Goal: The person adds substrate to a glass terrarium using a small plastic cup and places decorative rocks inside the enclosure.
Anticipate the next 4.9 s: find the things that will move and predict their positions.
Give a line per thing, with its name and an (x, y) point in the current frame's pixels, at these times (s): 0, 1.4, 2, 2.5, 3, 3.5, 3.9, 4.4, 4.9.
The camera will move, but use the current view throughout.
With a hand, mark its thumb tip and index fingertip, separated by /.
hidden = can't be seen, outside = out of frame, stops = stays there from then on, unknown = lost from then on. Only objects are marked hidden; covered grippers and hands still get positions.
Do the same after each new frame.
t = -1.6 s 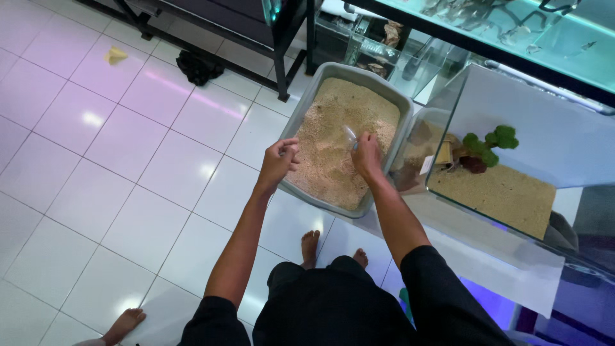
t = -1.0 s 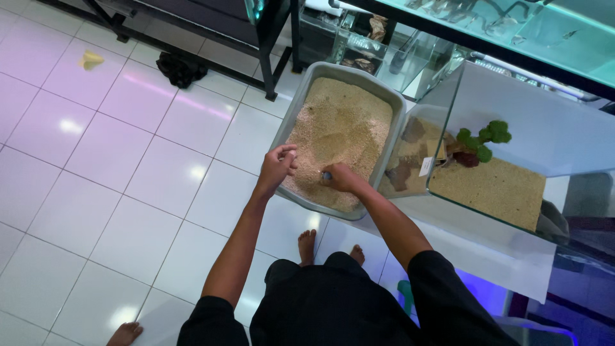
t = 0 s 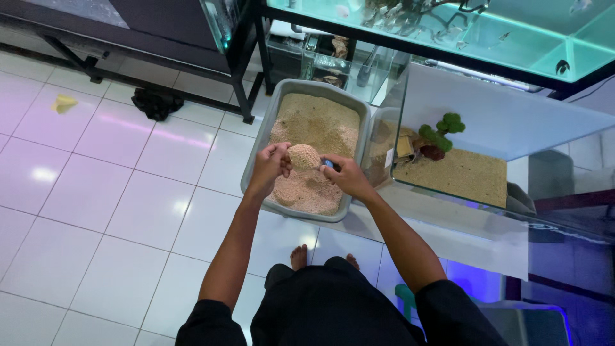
clear plastic bottle scoop with blue cap: (307, 158) (451, 129) (531, 168) (541, 167) (552, 157) (551, 141) (528, 141) (507, 142) (472, 143)
left hand: (286, 149)/(293, 150) (430, 110)/(430, 118) (503, 158)/(504, 158) (497, 160)/(492, 159) (498, 158)/(493, 158) (511, 161)/(508, 159) (495, 155)/(495, 154) (489, 151)/(488, 150) (491, 148)/(491, 147)
right hand: (324, 173)/(321, 162) (468, 159)/(467, 141) (544, 191)/(544, 177) (553, 186)/(551, 175) (564, 172)/(562, 166) (560, 149)/(557, 152) (536, 146)/(534, 156) (519, 145)/(517, 153) (478, 141)/(476, 153)

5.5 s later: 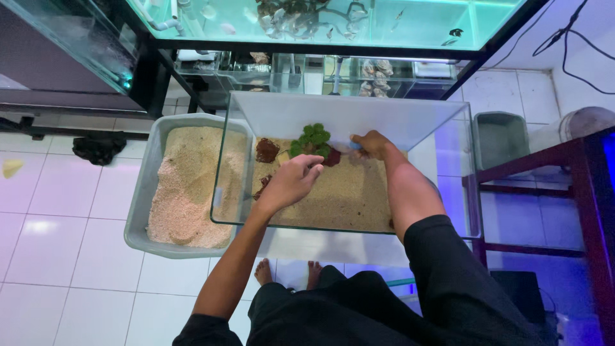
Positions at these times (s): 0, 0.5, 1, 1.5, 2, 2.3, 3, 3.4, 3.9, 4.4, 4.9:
clear plastic bottle scoop with blue cap: (345, 144) (357, 147) (362, 163) (321, 178) (326, 160) (342, 146) (337, 136) stops
left hand: (321, 172)/(327, 165) (328, 176)/(330, 161) (327, 184)/(327, 158) (298, 176)/(305, 172) (307, 158)/(312, 158) (326, 139)/(328, 145) (322, 131)/(327, 134) stops
right hand: (349, 141)/(355, 153) (366, 160)/(370, 157) (374, 188)/(381, 171) (333, 205)/(340, 182) (355, 163)/(351, 144) (346, 170)/(347, 163) (329, 163)/(322, 147) (330, 164)/(324, 151) (316, 150)/(316, 132) (354, 169)/(355, 161) (343, 167)/(332, 146)

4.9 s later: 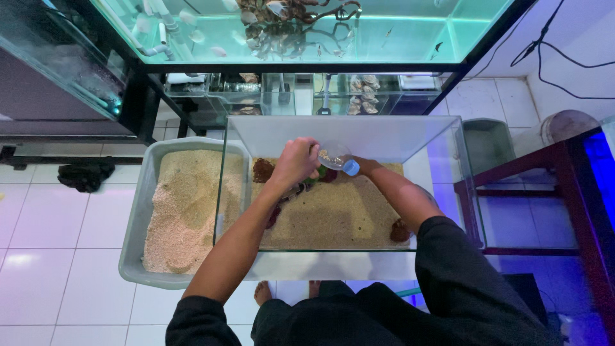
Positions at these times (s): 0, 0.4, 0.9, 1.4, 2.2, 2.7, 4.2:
clear plastic bottle scoop with blue cap: (335, 159) (338, 159) (339, 163) (337, 183) (139, 224) (160, 232) (159, 234)
left hand: (321, 151)/(325, 154) (323, 153)/(327, 156) (323, 158)/(326, 163) (319, 185)/(323, 183) (107, 230)/(126, 219) (109, 256)/(119, 247) (120, 236)/(130, 227)
right hand: (340, 185)/(328, 164) (335, 173)/(332, 174) (359, 182)/(346, 171) (346, 202)/(350, 184) (160, 248)/(164, 226) (165, 249)/(171, 232) (177, 248)/(178, 237)

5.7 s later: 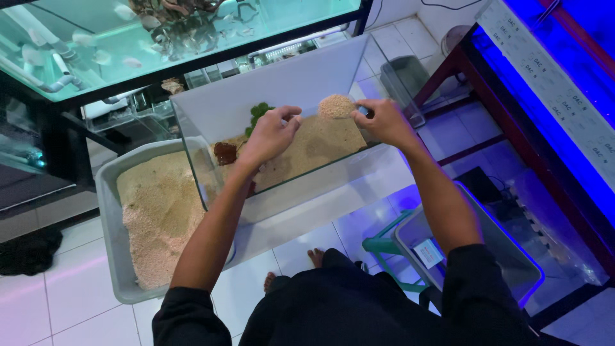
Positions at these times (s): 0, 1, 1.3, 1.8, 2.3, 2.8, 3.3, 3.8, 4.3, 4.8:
clear plastic bottle scoop with blue cap: (340, 107) (324, 85) (332, 87) (355, 82) (369, 92) (375, 104) (322, 99) (195, 150) (124, 230) (174, 259)
left hand: (300, 125)/(303, 117) (303, 109)/(305, 106) (301, 108)/(304, 106) (307, 108)/(310, 104) (331, 107)/(331, 96) (346, 109)/(344, 98) (298, 99)/(297, 88) (161, 156)/(168, 146) (82, 252)/(83, 242) (89, 277)/(92, 267)
right hand: (352, 119)/(354, 112) (330, 88)/(337, 99) (336, 89)/(345, 98) (364, 84)/(376, 93) (376, 97)/(387, 104) (376, 120)/(376, 105) (340, 119)/(340, 102) (221, 170)/(216, 153) (146, 247)/(141, 230) (184, 273)/(183, 263)

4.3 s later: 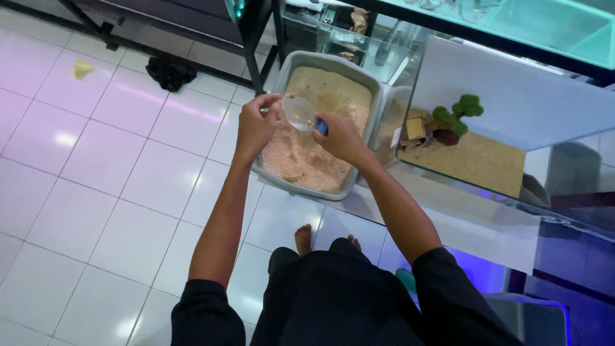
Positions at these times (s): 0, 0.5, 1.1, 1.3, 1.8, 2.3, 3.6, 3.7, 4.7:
clear plastic bottle scoop with blue cap: (303, 114) (294, 163) (286, 168) (292, 154) (313, 120) (370, 88) (532, 157) (525, 158) (478, 154)
left hand: (280, 109)/(281, 101) (261, 130)/(264, 123) (266, 129)/(270, 124) (274, 127)/(277, 121) (293, 106)/(300, 108) (350, 66)/(357, 70) (538, 141)/(533, 140) (539, 139)/(533, 138) (499, 125)/(493, 123)
right hand: (308, 140)/(311, 123) (294, 179)/(297, 170) (292, 174)/(292, 178) (306, 166)/(302, 162) (330, 140)/(329, 128) (387, 112)/(383, 99) (552, 171)/(542, 164) (544, 170)/(535, 165) (492, 165)/(484, 162)

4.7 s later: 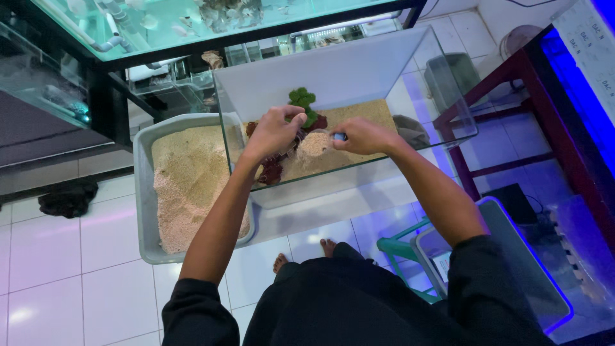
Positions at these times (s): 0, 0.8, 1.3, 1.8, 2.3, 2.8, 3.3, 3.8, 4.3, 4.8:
clear plastic bottle scoop with blue cap: (319, 143) (342, 134) (358, 119) (368, 110) (310, 120) (192, 155) (160, 196) (178, 171) (170, 200) (181, 229)
left hand: (305, 120)/(307, 116) (310, 120)/(312, 117) (311, 121)/(313, 117) (309, 123)/(311, 119) (284, 122)/(290, 116) (161, 157)/(175, 151) (111, 226)/(116, 215) (122, 230)/(128, 220) (121, 232)/(130, 225) (129, 231)/(137, 224)
right hand: (331, 147)/(330, 145) (354, 138)/(355, 138) (363, 121)/(372, 118) (376, 123)/(374, 105) (330, 136)/(328, 121) (219, 174)/(216, 156) (173, 212)/(172, 196) (182, 187)/(190, 172) (180, 214)/(181, 205) (197, 235)/(201, 231)

